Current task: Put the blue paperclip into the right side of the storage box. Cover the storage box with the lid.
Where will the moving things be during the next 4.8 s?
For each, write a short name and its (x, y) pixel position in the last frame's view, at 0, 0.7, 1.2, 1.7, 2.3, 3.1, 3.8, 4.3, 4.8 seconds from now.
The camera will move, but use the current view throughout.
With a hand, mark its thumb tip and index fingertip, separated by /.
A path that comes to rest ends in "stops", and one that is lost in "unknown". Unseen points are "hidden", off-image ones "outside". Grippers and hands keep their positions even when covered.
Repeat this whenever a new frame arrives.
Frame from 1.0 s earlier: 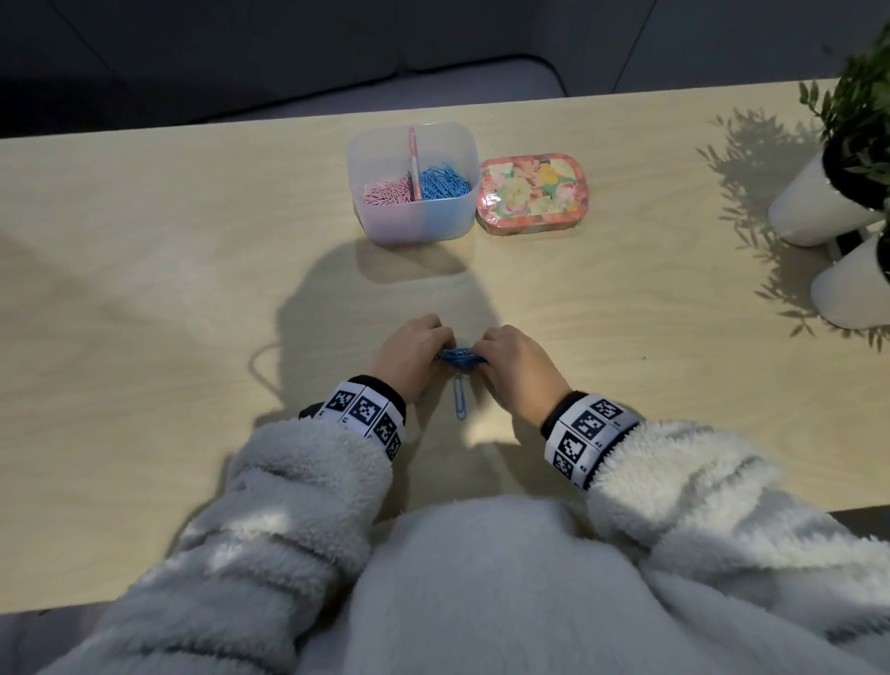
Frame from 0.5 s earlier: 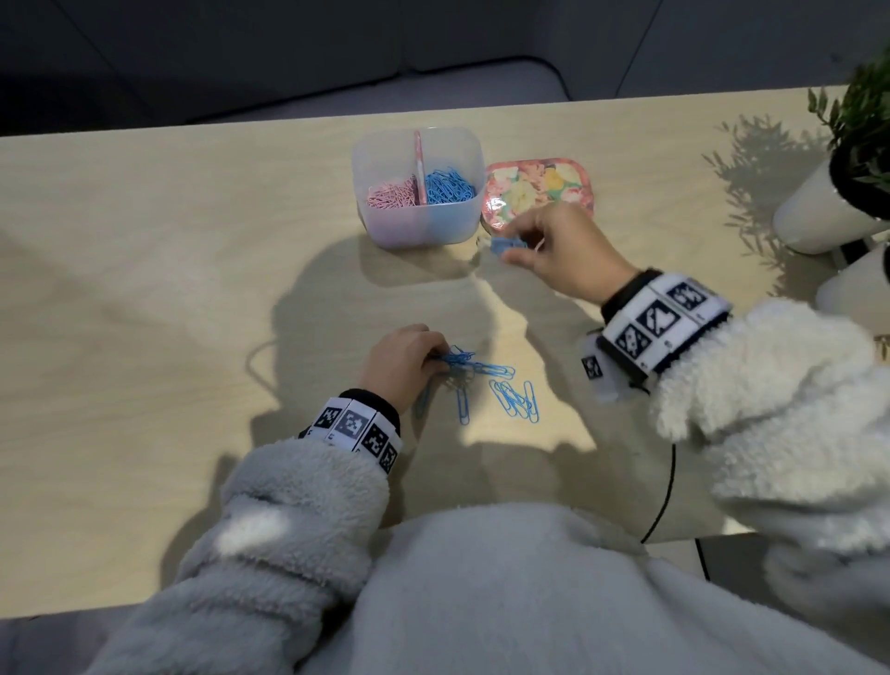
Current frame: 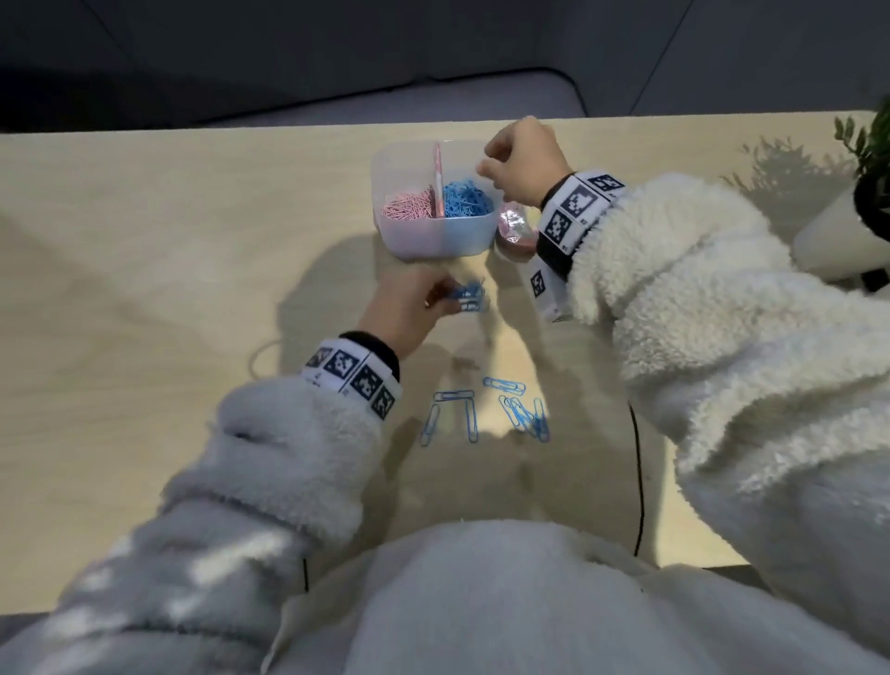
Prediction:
bunch of blue paperclips: (524, 416) (524, 416) (520, 410) (518, 422) (550, 390) (500, 385) (511, 387) (514, 149) hidden
bunch of blue paperclips: (451, 412) (451, 412) (453, 409) (479, 427) (472, 413) (462, 395) hidden hidden hidden
pink floral lid: (520, 230) (520, 230) (520, 230) (520, 230) (520, 230) (520, 230) (520, 230) (520, 230) (539, 194)
left hand: (458, 303)/(453, 295) (469, 206)/(459, 187) (430, 429)/(456, 380) (456, 464)/(469, 435) (476, 431)/(454, 427) (459, 396)/(451, 384) (490, 170)/(462, 172) (373, 161)/(372, 145) (374, 192)/(370, 172)
right hand: (479, 166)/(487, 160) (580, 381)/(571, 383) (504, 421)/(537, 417) (526, 422)/(522, 417) (554, 380)/(541, 381) (507, 394)/(514, 391) (513, 383)/(519, 377) (506, 159)/(511, 176) (584, 175)/(612, 181)

